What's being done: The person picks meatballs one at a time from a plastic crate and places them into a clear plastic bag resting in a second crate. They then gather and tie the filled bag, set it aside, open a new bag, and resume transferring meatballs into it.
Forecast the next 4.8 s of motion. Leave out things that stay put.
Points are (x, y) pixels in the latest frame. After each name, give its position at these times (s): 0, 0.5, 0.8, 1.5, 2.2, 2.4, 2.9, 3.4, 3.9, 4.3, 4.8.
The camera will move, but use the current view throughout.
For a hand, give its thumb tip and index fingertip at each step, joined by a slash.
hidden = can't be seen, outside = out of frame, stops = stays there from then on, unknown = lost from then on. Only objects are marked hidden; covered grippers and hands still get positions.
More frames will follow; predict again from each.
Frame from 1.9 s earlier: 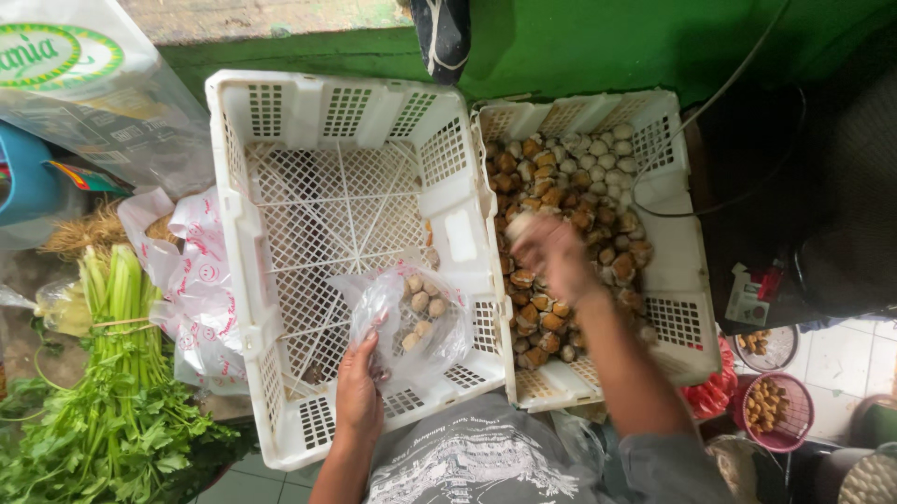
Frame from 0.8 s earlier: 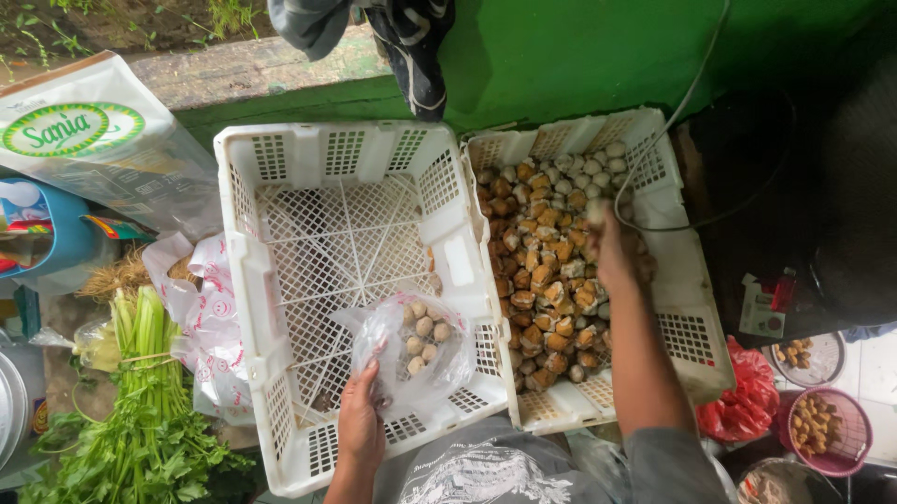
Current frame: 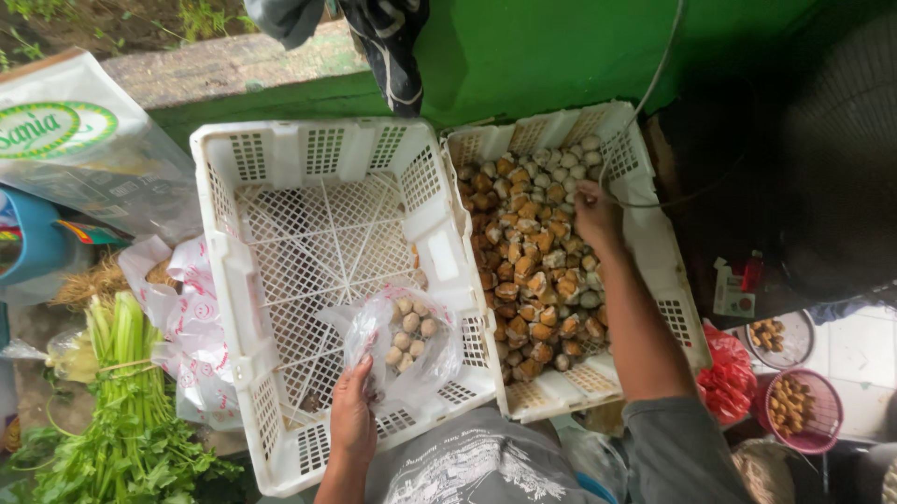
left hand: (367, 361)/(378, 340) (367, 361)/(378, 342) (368, 361)/(378, 342) (358, 362)/(369, 347) (358, 365)/(370, 348) (358, 367)/(371, 347) (348, 367)/(360, 343) (355, 366)/(368, 343) (367, 371)/(377, 355) (372, 373)/(381, 358) (348, 380)/(358, 357)
right hand: (571, 191)/(575, 180) (560, 190)/(569, 179) (529, 216)/(522, 211) (563, 194)/(562, 192) (552, 195)/(564, 182) (542, 203)/(551, 196) (458, 316)/(449, 299) (627, 350)/(640, 349) (588, 351)/(586, 339) (434, 368)/(439, 343) (506, 363)/(510, 360)

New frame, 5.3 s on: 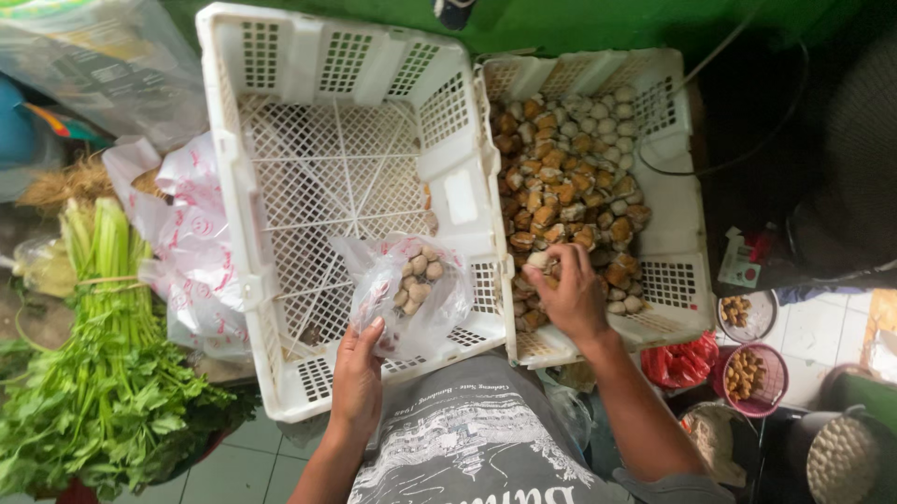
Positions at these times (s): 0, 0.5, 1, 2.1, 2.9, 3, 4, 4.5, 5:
clear plastic bag: (409, 291) (393, 299) (403, 293) (396, 305) (402, 302) (402, 301) (391, 290) (401, 268) (407, 274)
left hand: (375, 324)/(385, 307) (329, 313)/(348, 289) (343, 312)/(360, 289) (347, 327)/(363, 301) (338, 325)/(357, 304) (342, 328)/(359, 306) (331, 295)/(350, 268) (384, 275)/(398, 241) (371, 291)/(371, 257)
right hand: (522, 269)/(542, 256) (515, 279)/(516, 268) (513, 324)/(518, 318) (458, 336)/(443, 303) (581, 266)/(595, 260) (572, 267)/(575, 263) (428, 332)/(427, 304) (435, 304)/(445, 304) (472, 309)/(459, 294)

